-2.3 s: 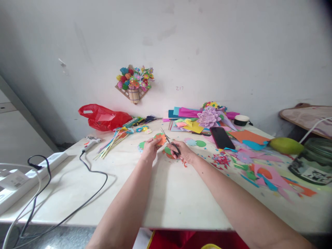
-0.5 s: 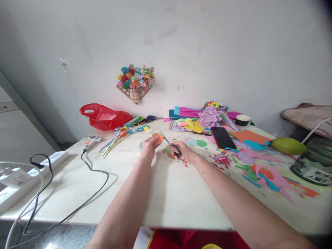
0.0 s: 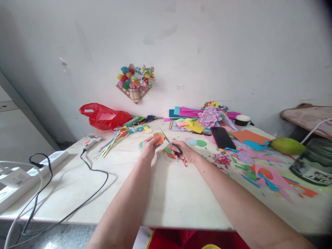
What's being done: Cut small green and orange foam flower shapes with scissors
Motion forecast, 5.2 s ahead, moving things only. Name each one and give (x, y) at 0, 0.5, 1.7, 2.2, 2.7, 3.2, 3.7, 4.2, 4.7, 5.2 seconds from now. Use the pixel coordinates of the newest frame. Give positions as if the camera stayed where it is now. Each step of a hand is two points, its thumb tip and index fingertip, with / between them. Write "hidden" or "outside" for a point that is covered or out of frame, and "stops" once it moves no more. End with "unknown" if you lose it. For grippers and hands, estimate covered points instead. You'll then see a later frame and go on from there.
right hand: (167, 146)/(172, 150) (168, 145)/(172, 150) (166, 148)/(172, 152) (166, 148)/(171, 152) (167, 148)/(171, 152) (167, 147)/(172, 152) (168, 148)/(172, 153) (168, 149)/(172, 153) (168, 151)/(171, 154) (170, 154)/(172, 155)

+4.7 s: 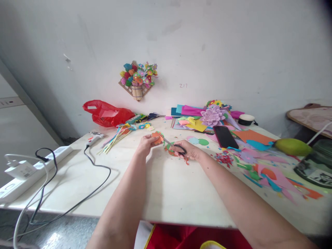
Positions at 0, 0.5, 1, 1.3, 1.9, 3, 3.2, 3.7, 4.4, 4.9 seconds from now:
right hand: (170, 149)/(173, 152) (172, 151)/(173, 153) (173, 152)/(173, 153) (174, 152)/(173, 152) (172, 151)/(173, 153) (174, 149)/(173, 151) (173, 148)/(174, 151) (173, 148)/(174, 150) (174, 146)/(173, 148) (176, 145)/(173, 147)

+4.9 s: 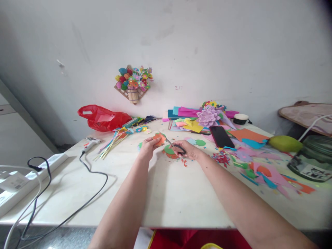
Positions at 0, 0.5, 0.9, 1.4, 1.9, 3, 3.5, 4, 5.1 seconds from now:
right hand: (174, 147)/(171, 149) (172, 147)/(170, 149) (168, 145)/(171, 148) (166, 144)/(168, 148) (165, 144)/(167, 148) (164, 144)/(166, 147) (163, 146)/(166, 147) (163, 147)/(167, 148) (162, 149)/(167, 150)

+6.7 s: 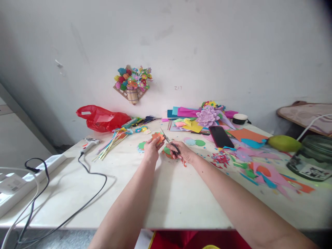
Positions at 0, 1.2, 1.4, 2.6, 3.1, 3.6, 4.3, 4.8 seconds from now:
right hand: (166, 145)/(171, 150) (167, 144)/(171, 149) (167, 144)/(171, 149) (167, 146)/(172, 150) (167, 146)/(172, 150) (167, 146)/(172, 151) (168, 148)/(174, 153) (169, 151)/(174, 154)

